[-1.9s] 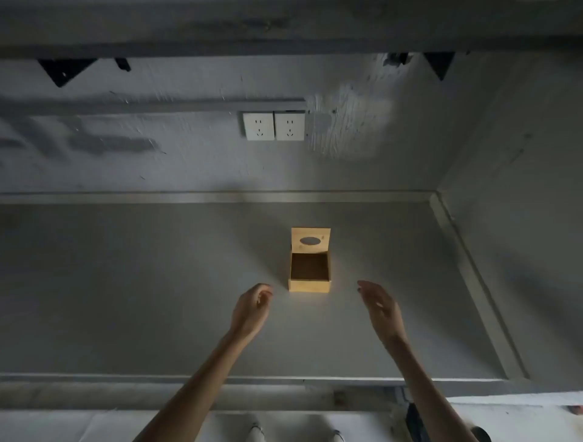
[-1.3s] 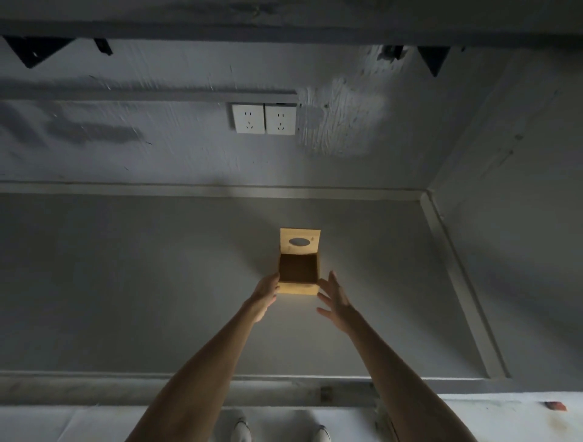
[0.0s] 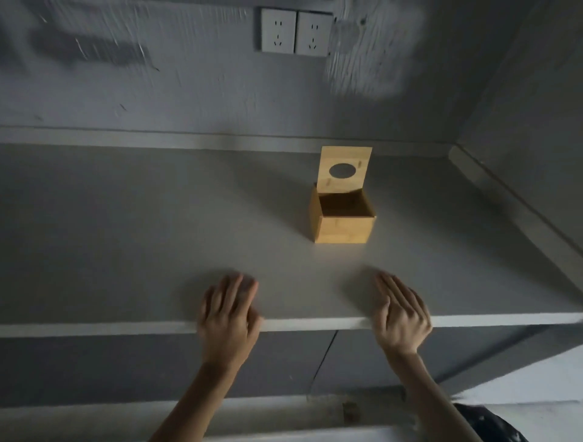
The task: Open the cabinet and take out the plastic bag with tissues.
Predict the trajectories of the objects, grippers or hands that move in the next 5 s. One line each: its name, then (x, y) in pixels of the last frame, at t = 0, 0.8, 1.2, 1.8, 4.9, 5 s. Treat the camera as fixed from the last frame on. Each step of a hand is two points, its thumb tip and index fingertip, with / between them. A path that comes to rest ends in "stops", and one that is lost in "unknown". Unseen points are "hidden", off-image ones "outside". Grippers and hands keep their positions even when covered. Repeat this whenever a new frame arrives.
grey cabinet door: (155, 369) (155, 369) (155, 369) (174, 374) outside outside
left hand: (247, 304)/(253, 282) (257, 355)/(267, 343) (307, 358)/(309, 340) (305, 346)/(294, 312) outside outside
right hand: (388, 292)/(378, 277) (393, 295)/(380, 288) (379, 306)/(377, 295) (365, 324)/(375, 293) unknown

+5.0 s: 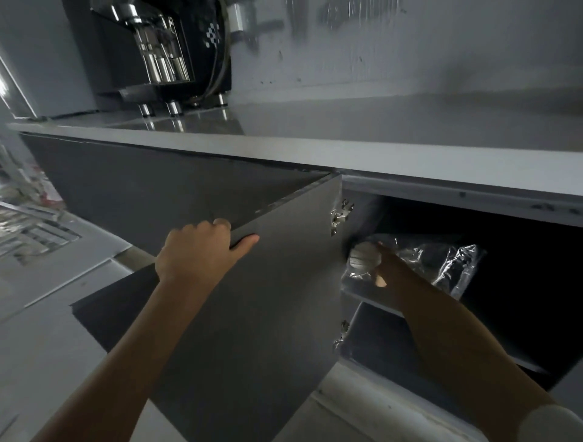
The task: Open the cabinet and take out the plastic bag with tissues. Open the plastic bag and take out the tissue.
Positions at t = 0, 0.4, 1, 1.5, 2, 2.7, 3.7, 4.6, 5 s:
grey cabinet door: (251, 328) (253, 334) (300, 342) (421, 311) (411, 275) (411, 275) hidden hidden hidden
clear plastic bag: (419, 264) (433, 291) outside hidden outside outside hidden hidden outside
white tissue stack: (364, 258) (390, 289) outside hidden hidden hidden hidden hidden hidden
left hand: (258, 237)/(219, 239) (263, 236)/(224, 242) (325, 297)/(323, 257) outside outside outside unknown
right hand: (365, 252)/(375, 242) (395, 280)/(375, 284) (521, 394)/(533, 329) outside outside outside unknown

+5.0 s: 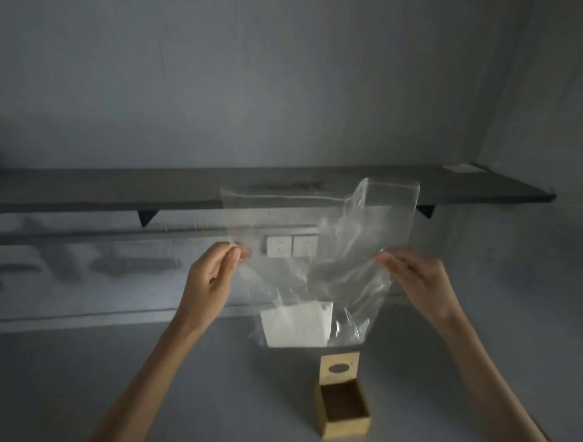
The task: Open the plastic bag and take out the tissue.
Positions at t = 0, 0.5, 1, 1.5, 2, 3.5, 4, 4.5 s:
clear plastic bag: (314, 264) (278, 400) (266, 419) (265, 426) (288, 435) outside outside outside
white tissue stack: (297, 324) outside outside outside outside outside hidden hidden
left hand: (234, 251)/(248, 254) (207, 393)/(205, 405) (205, 418)/(210, 422) (250, 395)/(255, 403) (263, 372)/(264, 374) (268, 397)/(275, 387) (263, 387)/(273, 377) (259, 380)/(266, 369)
right hand: (385, 253)/(375, 254) (325, 379)/(321, 388) (256, 379)/(253, 340) (257, 379)/(253, 378) outside outside/(266, 420) unknown

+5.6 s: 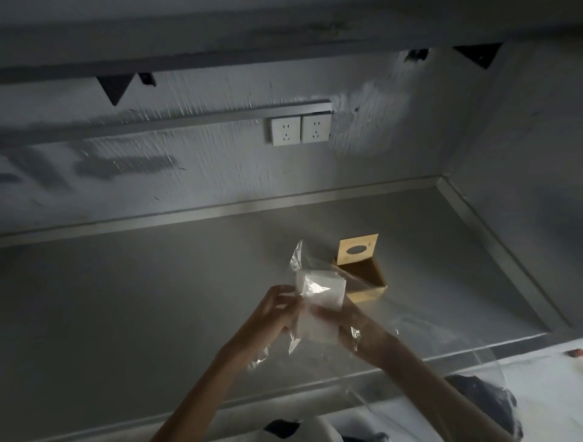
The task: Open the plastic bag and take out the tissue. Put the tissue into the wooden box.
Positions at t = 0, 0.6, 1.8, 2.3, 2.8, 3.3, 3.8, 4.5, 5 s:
clear plastic bag: (342, 324) (332, 330) (280, 304) (238, 285) stops
white tissue stack: (320, 304) (319, 316) (424, 257) (399, 284) (353, 308) (361, 315) (386, 329) (384, 332) (384, 333)
left hand: (301, 302)/(299, 292) (280, 309)/(270, 311) (262, 323)/(266, 320) (260, 323)/(272, 324) (299, 304)/(292, 303) (355, 334)/(337, 275) (370, 343)/(370, 300) (381, 348)/(370, 311) (380, 345)/(360, 309)
right hand: (315, 306)/(313, 289) (310, 318)/(305, 298) (420, 289)/(415, 252) (395, 317)/(396, 267) (345, 304)/(342, 300) (385, 322)/(380, 293) (396, 363)/(389, 299) (386, 352)/(391, 312) (397, 343)/(389, 319)

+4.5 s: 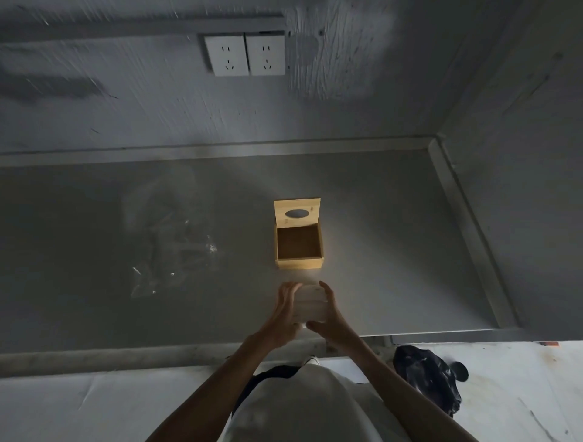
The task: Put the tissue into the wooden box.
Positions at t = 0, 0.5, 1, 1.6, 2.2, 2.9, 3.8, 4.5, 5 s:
white tissue stack: (309, 304) (307, 306) (306, 303) (310, 303) (313, 305) (304, 303) (229, 306) (225, 309) (300, 225)
left hand: (301, 320)/(298, 282) (298, 317)/(290, 278) (296, 298)/(290, 296) (298, 309)/(290, 295) (298, 319)/(292, 302) (288, 318)/(281, 281) (207, 318)/(220, 298) (212, 311)/(223, 294) (262, 216)/(261, 201)
right hand: (305, 325)/(322, 285) (317, 318)/(319, 292) (320, 298)/(325, 299) (323, 304)/(333, 296) (327, 320)/(339, 283) (319, 316)/(322, 294) (239, 325)/(234, 287) (232, 313)/(227, 289) (296, 225)/(297, 205)

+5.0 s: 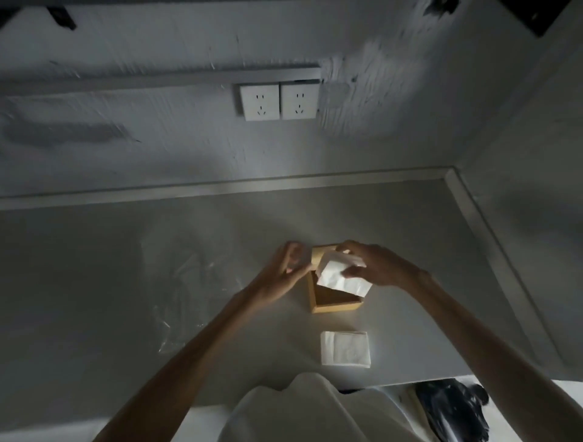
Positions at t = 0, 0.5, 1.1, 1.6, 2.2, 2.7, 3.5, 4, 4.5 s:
white tissue stack: (344, 274) (338, 282) (335, 291) (336, 292) (333, 291) (327, 294) (322, 294) (333, 292) (333, 292)
left hand: (307, 267)/(302, 250) (321, 246)/(329, 249) (317, 245)/(327, 244) (316, 246)/(327, 244) (315, 252)/(328, 243) (317, 249)/(327, 242) (320, 253)/(315, 227) (309, 321)/(306, 322) (335, 354)/(325, 329)
right hand: (342, 275)/(338, 252) (337, 279)/(323, 261) (331, 285)/(322, 272) (333, 287)/(331, 283) (331, 292)/(323, 278) (323, 289)/(318, 281) (322, 292)/(319, 283) (378, 330)/(381, 323) (358, 361)/(362, 349)

